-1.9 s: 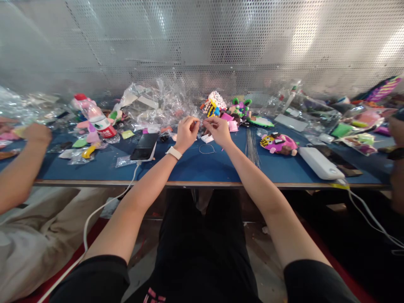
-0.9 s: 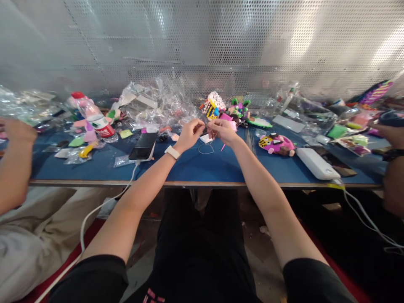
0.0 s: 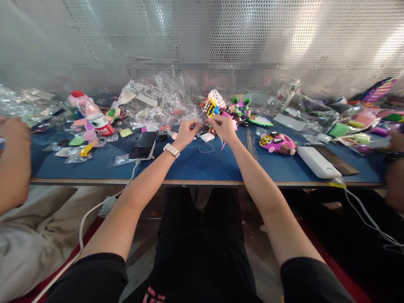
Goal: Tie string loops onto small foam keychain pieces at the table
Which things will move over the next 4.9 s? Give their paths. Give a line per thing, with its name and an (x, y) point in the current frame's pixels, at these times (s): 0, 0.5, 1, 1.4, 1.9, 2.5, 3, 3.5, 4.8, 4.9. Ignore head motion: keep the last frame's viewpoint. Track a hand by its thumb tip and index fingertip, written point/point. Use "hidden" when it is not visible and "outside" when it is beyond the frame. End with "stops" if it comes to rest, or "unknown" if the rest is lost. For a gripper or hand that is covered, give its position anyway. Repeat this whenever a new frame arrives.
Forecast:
right hand: (206, 118)/(206, 124) (202, 123)/(205, 126) (203, 123)/(205, 126) (203, 123)/(204, 126) (201, 123)/(204, 124) (200, 120)/(204, 125) (202, 121)/(200, 121) (202, 119)/(202, 123) (201, 120)/(201, 113) (200, 120)/(201, 114)

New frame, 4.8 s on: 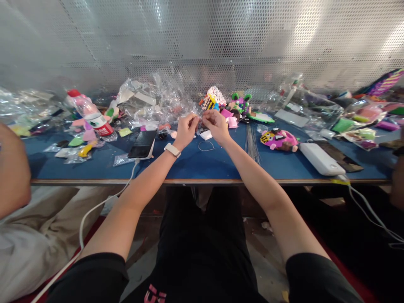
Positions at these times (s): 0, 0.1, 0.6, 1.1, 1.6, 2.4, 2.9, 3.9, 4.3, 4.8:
left hand: (200, 116)/(198, 125) (200, 116)/(198, 126) (202, 118)/(199, 127) (201, 117)/(198, 127) (202, 117)/(198, 127) (193, 112)/(192, 123) (198, 116)/(196, 125) (203, 117)/(198, 125) (201, 116)/(197, 126) (196, 113)/(195, 123)
right hand: (200, 117)/(200, 110) (199, 118)/(200, 112) (201, 124)/(201, 121) (199, 123)/(203, 123) (201, 117)/(205, 124) (197, 122)/(195, 118) (199, 121)/(198, 116) (202, 111)/(204, 122) (204, 110)/(205, 121) (198, 120)/(197, 118)

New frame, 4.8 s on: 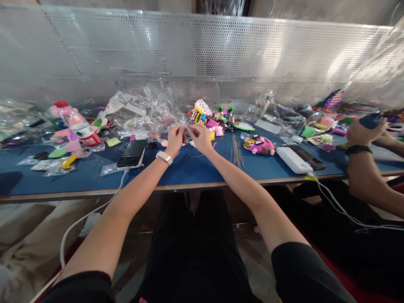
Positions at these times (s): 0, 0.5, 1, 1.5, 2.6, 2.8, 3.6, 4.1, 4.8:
right hand: (188, 129)/(186, 128) (189, 131)/(191, 125) (188, 134)/(191, 130) (193, 124)/(194, 131) (190, 130)/(187, 129) (188, 130)/(189, 127) (191, 123)/(194, 132) (191, 122)/(192, 131) (190, 129)/(188, 128)

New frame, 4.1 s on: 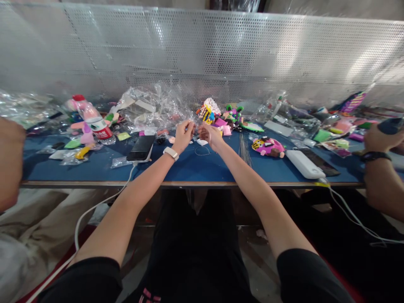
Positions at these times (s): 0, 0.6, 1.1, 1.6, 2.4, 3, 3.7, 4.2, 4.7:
left hand: (195, 121)/(193, 130) (194, 121)/(194, 129) (195, 122)/(192, 132) (196, 122)/(192, 132) (197, 123)/(195, 131) (201, 125)/(198, 135) (204, 130)/(202, 135) (198, 123)/(196, 132) (199, 124)/(197, 131)
right hand: (200, 120)/(200, 129) (198, 127)/(196, 126) (198, 131)/(197, 131) (193, 133)/(198, 128) (200, 121)/(202, 128) (200, 122)/(201, 130) (198, 122)/(203, 132) (200, 128)/(195, 125) (200, 128)/(195, 127)

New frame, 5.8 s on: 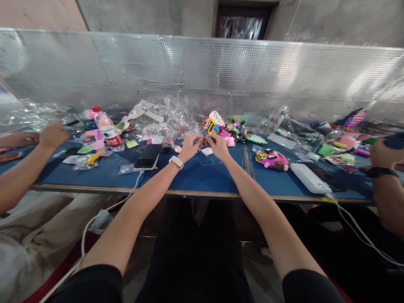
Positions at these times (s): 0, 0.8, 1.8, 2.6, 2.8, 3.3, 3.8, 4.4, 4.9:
right hand: (204, 137)/(204, 140) (215, 130)/(217, 130) (208, 143)/(204, 132) (201, 147)/(202, 138) (202, 141)/(203, 140) (206, 131)/(206, 139) (205, 134)/(207, 139) (206, 133)/(209, 140) (205, 138)/(201, 137)

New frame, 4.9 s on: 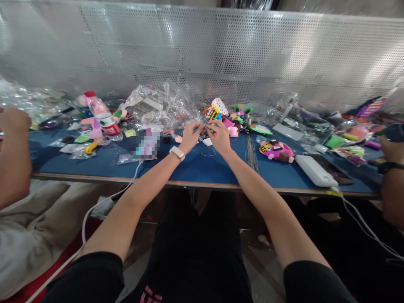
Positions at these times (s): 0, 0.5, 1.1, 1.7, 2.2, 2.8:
right hand: (207, 127)/(203, 125) (207, 128)/(205, 121) (203, 131)/(207, 118) (203, 131)/(206, 130) (208, 122)/(209, 129) (206, 124)/(208, 126)

